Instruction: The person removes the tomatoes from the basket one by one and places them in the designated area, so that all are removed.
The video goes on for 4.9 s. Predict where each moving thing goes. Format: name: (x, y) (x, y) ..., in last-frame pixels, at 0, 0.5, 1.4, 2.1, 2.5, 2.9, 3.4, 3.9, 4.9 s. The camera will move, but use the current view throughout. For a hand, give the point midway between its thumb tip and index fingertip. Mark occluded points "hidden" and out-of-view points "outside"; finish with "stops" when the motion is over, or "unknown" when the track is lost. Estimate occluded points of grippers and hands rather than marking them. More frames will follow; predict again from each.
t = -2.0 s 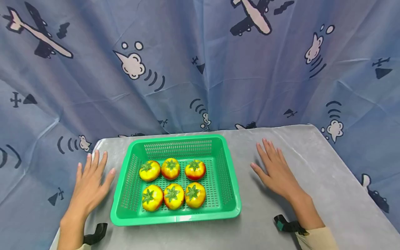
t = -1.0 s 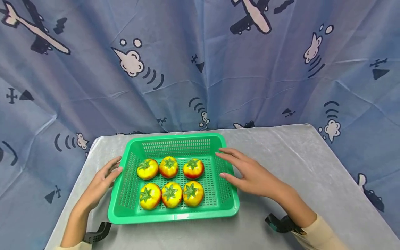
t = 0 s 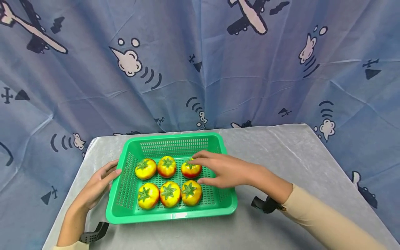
yellow-red tomato: (191, 193) (191, 193) (191, 193) (191, 191) (189, 189) (189, 186) (194, 174) (208, 160) (238, 147)
right hand: (200, 172) (196, 181) (195, 192) (195, 191) (193, 189) (192, 186) (198, 174) (212, 160) (245, 147)

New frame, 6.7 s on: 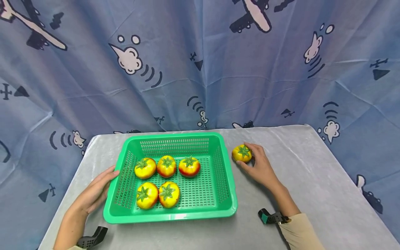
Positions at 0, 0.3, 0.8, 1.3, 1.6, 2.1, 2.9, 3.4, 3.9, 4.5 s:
right hand: (248, 153) (248, 152) (248, 151) (243, 147) (238, 144) (229, 144) (195, 155) (178, 170) (172, 186) (172, 198)

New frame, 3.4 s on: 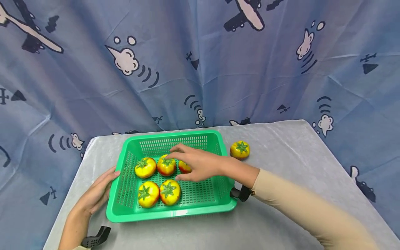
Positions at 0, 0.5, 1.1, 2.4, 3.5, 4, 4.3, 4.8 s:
yellow-red tomato: (170, 192) (170, 192) (169, 193) (177, 179) (209, 157) (230, 151) (241, 147) (248, 146)
right hand: (178, 168) (172, 184) (173, 196) (181, 180) (213, 159) (235, 150) (246, 147) (254, 145)

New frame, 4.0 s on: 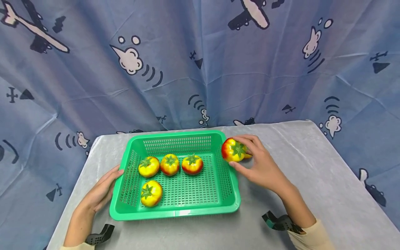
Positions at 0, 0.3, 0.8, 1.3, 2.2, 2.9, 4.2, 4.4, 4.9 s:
yellow-red tomato: (234, 151) (245, 147) (252, 146) (261, 145) (265, 149) (263, 150) stops
right hand: (239, 150) (250, 147) (258, 145) (265, 145) (271, 148) (270, 150) (270, 147) stops

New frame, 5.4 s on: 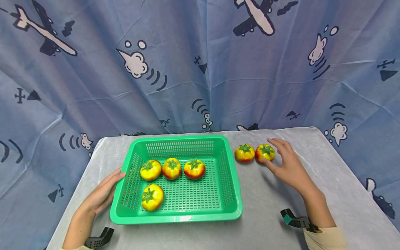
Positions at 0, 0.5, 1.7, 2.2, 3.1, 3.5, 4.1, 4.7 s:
right hand: (272, 150) (266, 150) (247, 152) (239, 152) (222, 152) (216, 152) (201, 154) (184, 162)

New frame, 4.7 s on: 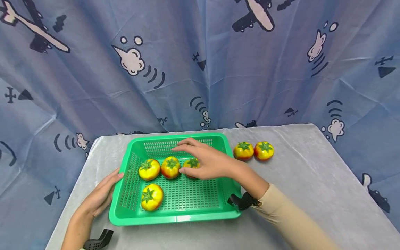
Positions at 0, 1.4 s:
right hand: (183, 161) (156, 191)

